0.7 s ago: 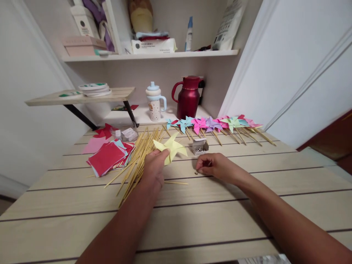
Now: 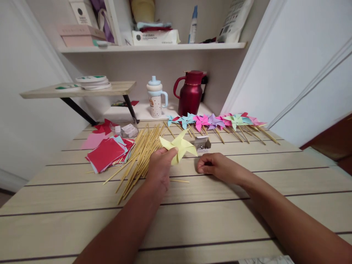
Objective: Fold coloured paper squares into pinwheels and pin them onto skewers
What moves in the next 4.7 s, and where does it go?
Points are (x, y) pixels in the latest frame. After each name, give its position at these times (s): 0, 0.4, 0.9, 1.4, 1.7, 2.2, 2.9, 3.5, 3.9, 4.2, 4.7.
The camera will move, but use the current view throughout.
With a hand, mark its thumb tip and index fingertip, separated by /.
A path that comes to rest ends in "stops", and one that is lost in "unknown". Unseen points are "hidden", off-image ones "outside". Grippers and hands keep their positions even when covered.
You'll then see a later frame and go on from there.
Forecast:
small metal thumbtack: (198, 172) (198, 172) (198, 172) (198, 172) (197, 174) (199, 177) (201, 181) (200, 181) (198, 180) (198, 179) hidden
right hand: (202, 171)/(200, 175) (202, 178)/(204, 176) (199, 172)/(199, 175) (198, 170)/(195, 168) (199, 175)/(199, 175) (208, 188)/(212, 186) (202, 177)/(205, 178) (201, 179)/(201, 181) (200, 176)/(202, 178) (198, 178)/(199, 178) (205, 179)/(205, 182)

